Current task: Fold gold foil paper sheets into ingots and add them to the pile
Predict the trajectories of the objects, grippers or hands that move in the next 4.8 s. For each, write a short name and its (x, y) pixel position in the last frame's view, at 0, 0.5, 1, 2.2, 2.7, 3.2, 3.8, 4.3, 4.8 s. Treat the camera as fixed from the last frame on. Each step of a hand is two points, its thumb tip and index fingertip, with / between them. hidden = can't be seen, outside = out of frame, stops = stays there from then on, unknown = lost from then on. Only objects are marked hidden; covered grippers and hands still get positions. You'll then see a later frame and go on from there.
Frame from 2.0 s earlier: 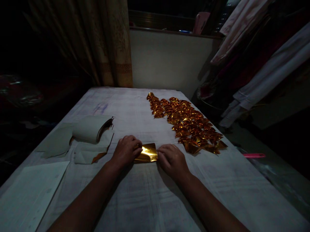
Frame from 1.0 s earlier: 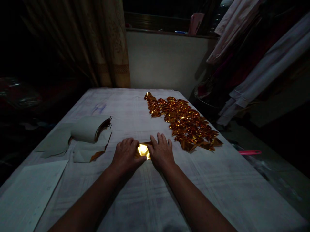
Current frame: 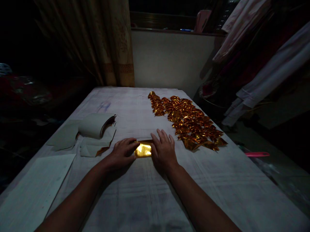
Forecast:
left hand: (134, 156)/(140, 144) (133, 156)/(139, 143) (151, 173)/(153, 155) (147, 153)/(151, 143) (140, 157)/(141, 144) (139, 156)/(139, 156) (140, 153)/(139, 154) (138, 148)/(135, 154) (138, 147)/(135, 153)
right hand: (151, 145)/(150, 136) (150, 168)/(147, 155) (154, 167)/(151, 155) (151, 154)/(149, 142) (157, 153)/(154, 142) (156, 153)/(154, 142) (156, 152)/(153, 152) (156, 148)/(156, 152) (156, 148)/(157, 152)

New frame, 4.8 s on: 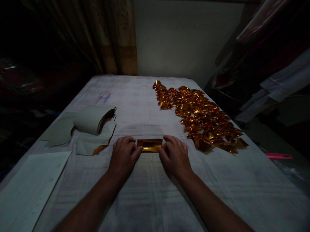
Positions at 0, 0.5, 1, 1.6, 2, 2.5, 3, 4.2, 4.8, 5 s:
left hand: (140, 145)/(136, 153) (140, 147)/(140, 147) (156, 167)/(159, 155) (156, 167)/(159, 154) (156, 167)/(159, 155) (155, 169)/(158, 155) (141, 167)/(145, 152) (140, 156)/(139, 156) (141, 152)/(137, 156) (141, 151)/(137, 156)
right hand: (162, 148)/(162, 152) (162, 148)/(162, 151) (162, 147)/(162, 151) (162, 145)/(162, 150) (158, 155)/(154, 145) (156, 161)/(157, 145) (155, 161)/(158, 145) (160, 153)/(158, 151) (159, 149)/(160, 151) (159, 149)/(161, 151)

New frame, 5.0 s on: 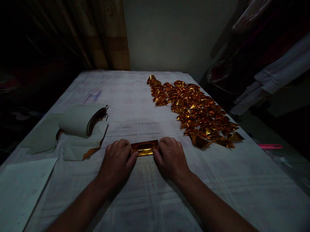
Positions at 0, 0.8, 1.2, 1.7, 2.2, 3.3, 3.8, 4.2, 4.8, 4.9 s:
gold foil paper sheet: (145, 148) (145, 147) (145, 147) (144, 148) (143, 146) (144, 148) (147, 147) (151, 147) (146, 142) (143, 141)
left hand: (136, 152)/(132, 157) (147, 165)/(149, 155) (139, 166)/(142, 155) (134, 163)/(133, 157) (136, 164)/(138, 156) (137, 158)/(140, 158) (135, 154)/(136, 153) (153, 165)/(149, 157) (134, 148)/(143, 143) (130, 145)/(140, 140)
right hand: (155, 149)/(157, 151) (155, 149)/(157, 150) (155, 149)/(157, 150) (157, 148)/(157, 147) (140, 169)/(136, 153) (156, 160)/(153, 145) (157, 145)/(153, 145) (158, 149)/(155, 150) (160, 144)/(158, 127) (158, 141)/(153, 130)

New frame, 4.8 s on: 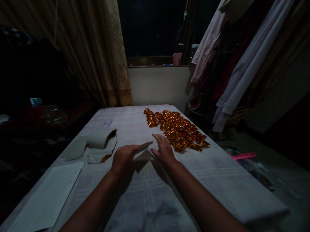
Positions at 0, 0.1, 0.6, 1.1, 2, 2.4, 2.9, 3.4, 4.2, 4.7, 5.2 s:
gold foil paper sheet: (142, 147) (141, 147) (140, 157) (140, 157) (140, 156) (140, 155) (139, 155) (139, 156) stops
left hand: (135, 150)/(140, 148) (132, 149)/(138, 146) (134, 171)/(136, 166) (135, 163)/(134, 166) (142, 171)/(145, 162) (143, 172)/(145, 162) (143, 171)/(145, 162) (140, 172)/(142, 165) (139, 172)/(142, 164) (135, 166)/(138, 164) (132, 166)/(137, 167)
right hand: (152, 149)/(150, 138) (150, 148)/(147, 140) (148, 164)/(147, 165) (148, 158)/(150, 160) (147, 157)/(151, 159) (148, 156)/(151, 157) (146, 171)/(140, 160) (145, 175)/(140, 163) (152, 159)/(149, 153) (152, 161)/(150, 159) (152, 164)/(147, 158)

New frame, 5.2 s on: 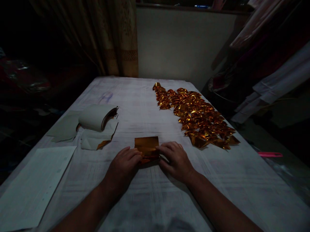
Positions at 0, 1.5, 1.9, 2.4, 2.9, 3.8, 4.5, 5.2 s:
gold foil paper sheet: (147, 150) (147, 147) (146, 147) (146, 147) (146, 148) (147, 147) (147, 150) (155, 157)
left hand: (137, 160)/(143, 161) (138, 152)/(138, 147) (146, 165)/(154, 157) (134, 166)/(137, 157) (134, 165)/(138, 157) (137, 155)/(137, 152) (138, 152)/(136, 142) (151, 175)/(157, 158)
right hand: (161, 158)/(156, 151) (157, 152)/(159, 152) (156, 152)/(158, 149) (157, 152)/(158, 149) (141, 175)/(138, 157) (158, 158)/(157, 146) (161, 155)/(158, 154) (165, 150)/(164, 139)

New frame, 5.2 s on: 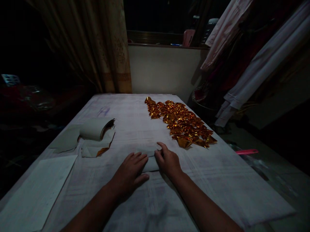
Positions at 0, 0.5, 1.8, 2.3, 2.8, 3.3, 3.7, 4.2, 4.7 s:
gold foil paper sheet: (148, 159) (147, 158) (144, 157) (145, 154) (143, 154) (144, 154) (142, 154) (142, 156) (145, 157)
left hand: (146, 175)/(150, 159) (145, 171)/(147, 160) (139, 159)/(138, 162) (141, 163)/(146, 157) (150, 175)/(152, 160) (149, 175)/(153, 160) (148, 173)/(151, 161) (142, 171)/(146, 161) (147, 172)/(149, 161)
right hand: (157, 152)/(155, 144) (160, 164)/(152, 157) (151, 158)/(149, 158) (152, 156)/(153, 157) (152, 155)/(153, 158) (156, 153)/(152, 149) (150, 164)/(144, 155) (145, 173)/(143, 156) (151, 174)/(150, 157)

